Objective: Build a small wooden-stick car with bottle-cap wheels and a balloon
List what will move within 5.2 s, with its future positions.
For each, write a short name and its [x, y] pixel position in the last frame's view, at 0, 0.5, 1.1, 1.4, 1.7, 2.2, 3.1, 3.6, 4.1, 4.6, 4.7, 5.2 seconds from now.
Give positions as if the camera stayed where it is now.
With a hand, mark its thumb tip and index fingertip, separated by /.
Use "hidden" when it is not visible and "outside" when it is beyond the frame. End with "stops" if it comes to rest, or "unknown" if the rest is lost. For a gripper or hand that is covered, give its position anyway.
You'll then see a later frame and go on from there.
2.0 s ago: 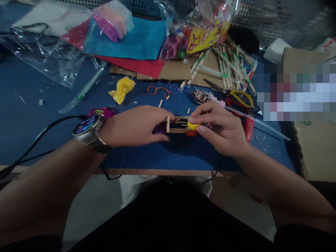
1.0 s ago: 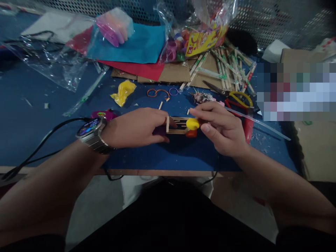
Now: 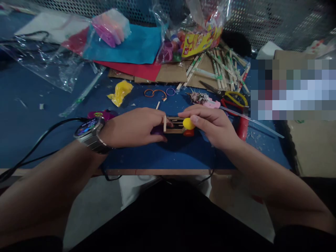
right hand: [188, 117]/[178, 117] [186, 117]/[176, 120] [185, 116]/[174, 121] [184, 118]/[175, 121] [185, 115]/[176, 120] [182, 119]/[175, 120] [195, 111]/[180, 113] [215, 103]/[188, 100] [188, 125]/[182, 116] [183, 128]/[183, 121] [183, 127]/[184, 123] [182, 127]/[185, 127]

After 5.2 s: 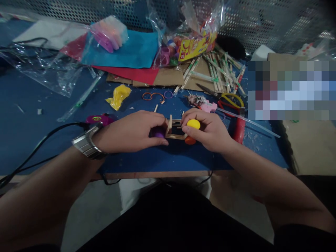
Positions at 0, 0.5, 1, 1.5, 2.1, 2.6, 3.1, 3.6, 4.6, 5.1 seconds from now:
wooden-stick vehicle with bottle-cap wheels and yellow seat: [177, 132] [176, 131] [175, 132] [176, 132] [177, 137] stops
right hand: [180, 129]/[183, 129] [177, 138]/[179, 126] [176, 137]/[179, 133] [174, 144]/[174, 132] [172, 155]/[183, 145] [173, 151]/[184, 151] [174, 153]/[180, 150] [174, 151]/[181, 154] [173, 159]/[177, 150] [201, 130]/[178, 136]

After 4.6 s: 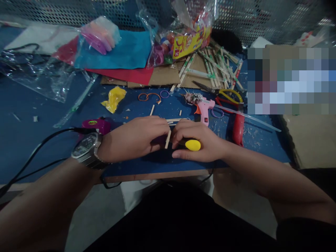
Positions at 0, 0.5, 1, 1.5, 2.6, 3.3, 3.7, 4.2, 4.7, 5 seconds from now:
wooden-stick vehicle with bottle-cap wheels and yellow seat: [175, 139] [176, 137] [176, 137] [174, 136] [173, 131] [174, 131] [174, 132] [174, 134] stops
left hand: [164, 142]/[162, 143] [164, 144]/[163, 140] [162, 144]/[162, 140] [163, 144]/[161, 139] [164, 142]/[160, 135] [164, 142]/[162, 136] [163, 141]/[161, 137] stops
right hand: [171, 159]/[175, 151] [197, 129]/[175, 136] [182, 130]/[176, 138] [178, 147]/[172, 136] [191, 120]/[176, 111] [183, 125]/[173, 116] [181, 130]/[173, 120] [177, 144]/[171, 129] [176, 148]/[172, 137] [176, 148]/[170, 135]

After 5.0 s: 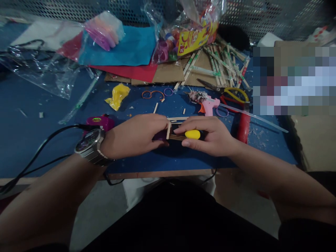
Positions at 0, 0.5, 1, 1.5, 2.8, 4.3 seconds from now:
left hand: [163, 140]/[164, 137] [163, 141]/[162, 138] [163, 140]/[163, 137] [163, 140]/[164, 137] [165, 141]/[164, 137] [174, 148]/[172, 136]
right hand: [180, 147]/[174, 134] [181, 142]/[178, 135] [179, 145]/[177, 134] [178, 147]/[179, 138] [190, 127]/[177, 134] [235, 104]/[192, 99]

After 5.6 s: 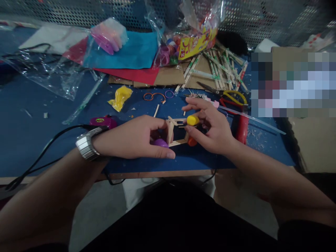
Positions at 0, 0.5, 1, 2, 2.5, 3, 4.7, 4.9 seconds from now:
wooden-stick vehicle with bottle-cap wheels and yellow seat: [177, 135] [177, 136] [177, 135] [178, 135] [178, 132] [178, 132] [155, 100] [160, 101]
left hand: [174, 156]/[168, 144] [175, 158]/[168, 146] [172, 157]/[168, 146] [172, 157]/[170, 144] [172, 153]/[170, 141] [173, 152]/[170, 140] [153, 97]/[149, 103] unknown
right hand: [185, 129]/[183, 103] [185, 127]/[179, 120] [185, 128]/[178, 114] [182, 130]/[179, 112] [182, 130]/[180, 110] [182, 131]/[181, 107] [188, 118]/[187, 102] [190, 117]/[186, 104]

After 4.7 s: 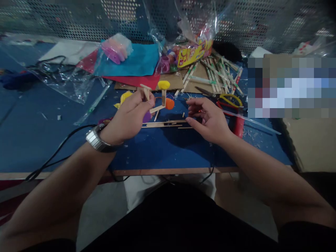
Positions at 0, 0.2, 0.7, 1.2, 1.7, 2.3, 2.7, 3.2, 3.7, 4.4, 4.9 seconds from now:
wooden-stick vehicle with bottle-cap wheels and yellow seat: [156, 103] [163, 104] [184, 106] [204, 112] [175, 94] [152, 82] [175, 94] [179, 102] [177, 103] stops
short wooden stick: [171, 123] [171, 123] [171, 123] [177, 125] [186, 125] [190, 123] stops
small bag of yellow clay: [124, 99] [124, 99] [124, 99] [124, 99] [124, 99] [124, 99] [124, 99] [124, 99] [124, 99] [130, 97] [132, 89]
right hand: [187, 118]/[186, 104] [188, 118]/[185, 107] [182, 124]/[179, 117] [181, 130]/[175, 128] [201, 117]/[196, 120] [221, 112]/[208, 115] [183, 132]/[186, 132] [177, 148]/[180, 145] [180, 142]/[175, 146] [184, 138]/[173, 143] [181, 139]/[173, 139]

